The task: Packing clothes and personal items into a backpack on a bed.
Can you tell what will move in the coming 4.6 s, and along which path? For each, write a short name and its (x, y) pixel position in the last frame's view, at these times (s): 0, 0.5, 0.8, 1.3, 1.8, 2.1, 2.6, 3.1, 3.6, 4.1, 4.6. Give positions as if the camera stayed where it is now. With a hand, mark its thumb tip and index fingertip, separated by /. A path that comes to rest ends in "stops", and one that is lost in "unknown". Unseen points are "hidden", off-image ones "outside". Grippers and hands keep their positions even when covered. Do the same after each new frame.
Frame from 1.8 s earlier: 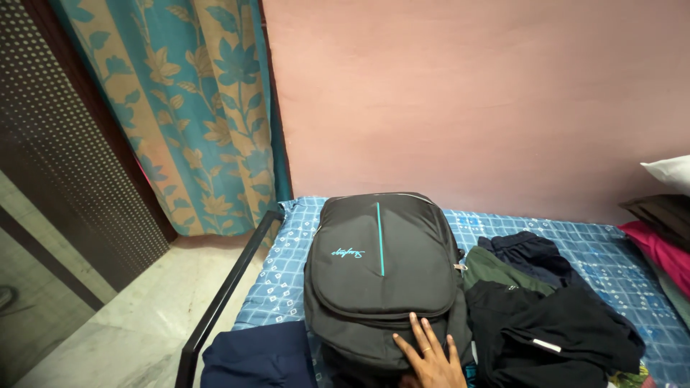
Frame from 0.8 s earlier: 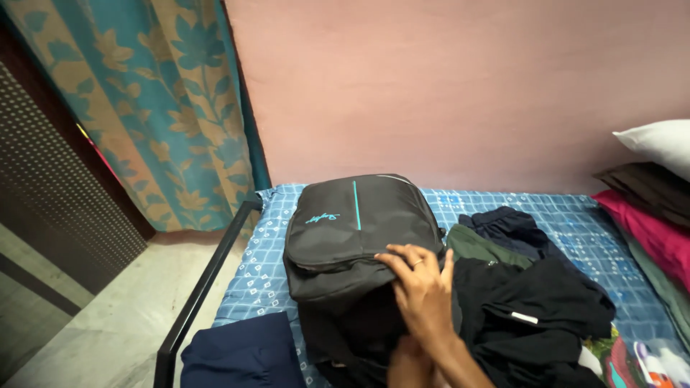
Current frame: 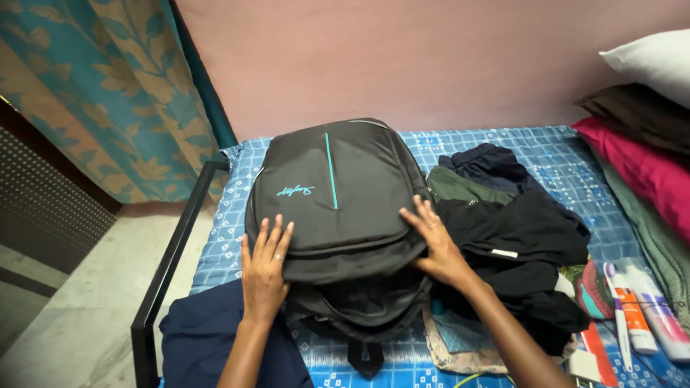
dark grey backpack with teal stripe: (340, 232) (339, 232) (346, 234) (344, 230) (348, 227) (346, 220) (341, 221) (345, 224) (351, 220) stops
black pants: (512, 259) (512, 259) (512, 259) (512, 259) (512, 259) (512, 259) (512, 259) (512, 259) (579, 311) (672, 328) (585, 377)
left hand: (281, 274)/(289, 223) (287, 243)/(298, 207) (286, 202)/(291, 167) (309, 275)/(281, 236) (310, 259)/(287, 219) (294, 276)/(301, 233) (298, 289)/(299, 244) (353, 282)/(339, 256) (418, 282)/(407, 241) (425, 267)/(402, 242) (420, 285)/(403, 266)
right hand: (409, 261)/(400, 214) (413, 237)/(398, 200) (415, 196)/(407, 160) (407, 256)/(410, 216) (413, 248)/(410, 203) (419, 254)/(406, 209) (417, 251)/(412, 213) (431, 264)/(432, 245) (508, 256)/(557, 229) (493, 270)/(502, 236) (414, 344)/(401, 307)

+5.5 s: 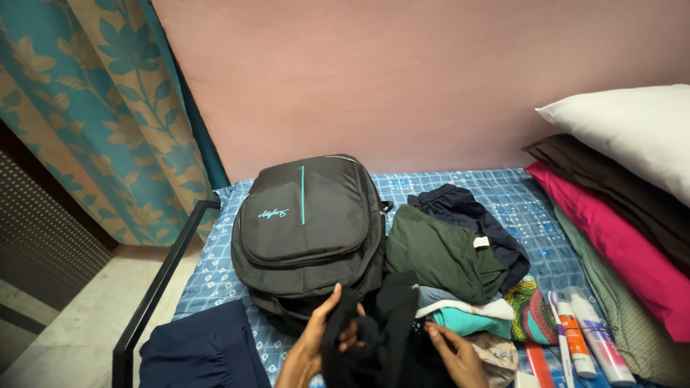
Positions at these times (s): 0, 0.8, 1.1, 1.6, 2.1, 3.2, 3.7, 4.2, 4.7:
black pants: (388, 339) (391, 346) (396, 337) (390, 359) (388, 370) (396, 230) (340, 200) (328, 135) (295, 183)
left hand: (335, 286)/(361, 315) (372, 338)/(374, 335) (388, 314)/(388, 288) (389, 298)/(395, 288) (388, 275)/(383, 254) (272, 321)/(261, 313) (107, 234)/(120, 218) (109, 151)/(112, 141) (94, 221)/(97, 192)
right hand: (433, 332)/(426, 324) (435, 363)/(434, 336) (421, 309)/(420, 295) (410, 284)/(401, 259) (407, 291)/(395, 257) (533, 58)/(528, 53) (523, 77)/(531, 78) (461, 39)/(475, 29) (461, 160)/(465, 154)

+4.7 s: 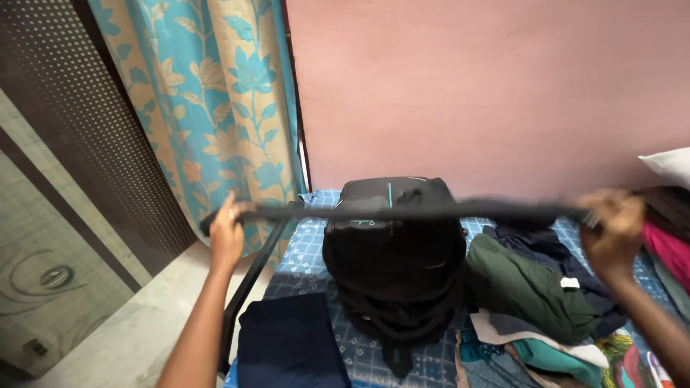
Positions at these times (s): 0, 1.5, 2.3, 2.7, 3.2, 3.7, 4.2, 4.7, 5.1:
black pants: (415, 212) (397, 326) (407, 320) (417, 314) (435, 237) (376, 141) (362, 271) (365, 280) (361, 283)
left hand: (234, 221)/(242, 198) (258, 309)/(256, 303) (313, 315)/(314, 282) (270, 321)/(270, 299) (256, 237)/(261, 228) (200, 178)/(187, 151) (229, 293)/(226, 273) (234, 293)/(219, 277) (300, 272)/(291, 265)
right hand: (579, 211)/(583, 205) (503, 303)/(509, 289) (503, 282)/(500, 275) (516, 262)/(506, 238) (567, 160)/(554, 157) (537, 143)/(535, 120) (501, 313)/(492, 315) (473, 294)/(475, 279) (461, 285)/(465, 283)

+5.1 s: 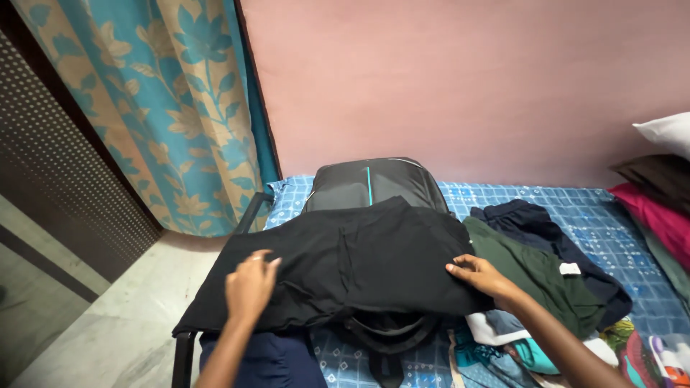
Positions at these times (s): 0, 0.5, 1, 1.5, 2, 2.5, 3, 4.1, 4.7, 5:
left hand: (277, 260)/(267, 253) (371, 256)/(350, 250) (329, 280)/(332, 266) (302, 298)/(300, 294) (267, 331)/(265, 319) (327, 295)/(324, 281) (300, 324)/(269, 306) (180, 277)/(194, 265) (288, 259)/(256, 245) (357, 239)/(332, 231)
right hand: (450, 267)/(454, 264) (450, 265)/(446, 272) (464, 281)/(459, 286) (464, 282)/(460, 288) (456, 251)/(458, 247) (415, 209)/(414, 205) (522, 254)/(524, 224) (466, 277)/(481, 270) (487, 276)/(473, 281) (490, 274)/(478, 277)

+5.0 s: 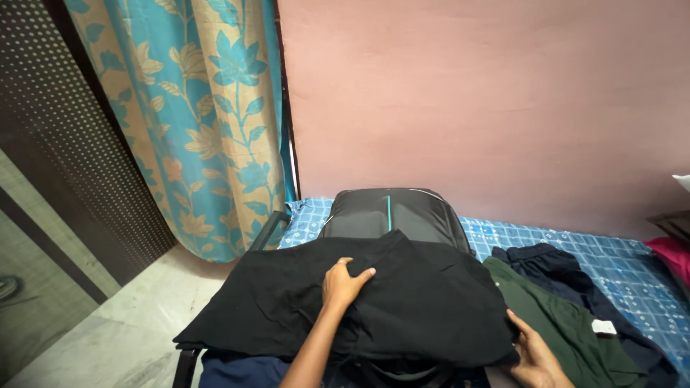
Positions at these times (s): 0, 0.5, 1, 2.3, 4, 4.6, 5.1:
black pants: (354, 302) (356, 301) (363, 297) (382, 297) (454, 277) (397, 277) (395, 267)
left hand: (372, 270)/(346, 260) (332, 282)/(317, 268) (380, 289)/(375, 265) (283, 345)/(287, 358) (332, 281)/(329, 265) (327, 270)/(330, 265) (368, 258)/(348, 246)
right hand: (509, 316)/(496, 318) (519, 310)/(503, 309) (505, 295)/(488, 283) (527, 267)/(503, 250) unknown

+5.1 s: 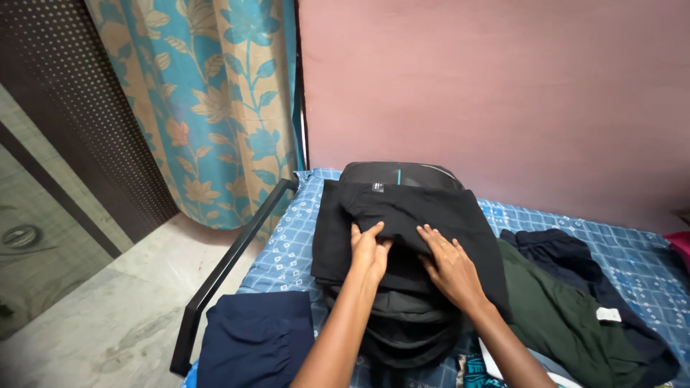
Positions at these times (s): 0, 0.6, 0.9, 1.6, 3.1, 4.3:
black pants: (410, 237) (443, 246) (447, 250) (447, 252) (390, 227) (385, 244)
left hand: (382, 225)/(361, 212) (469, 237)/(448, 217) (491, 238)/(496, 252) (503, 239)/(487, 193) (378, 218)/(388, 217) (333, 188)/(322, 192)
right hand: (424, 260)/(421, 226) (579, 245)/(588, 225) (574, 246)/(581, 221) (572, 292)/(577, 266) (385, 214)/(400, 175) (426, 224)/(450, 223)

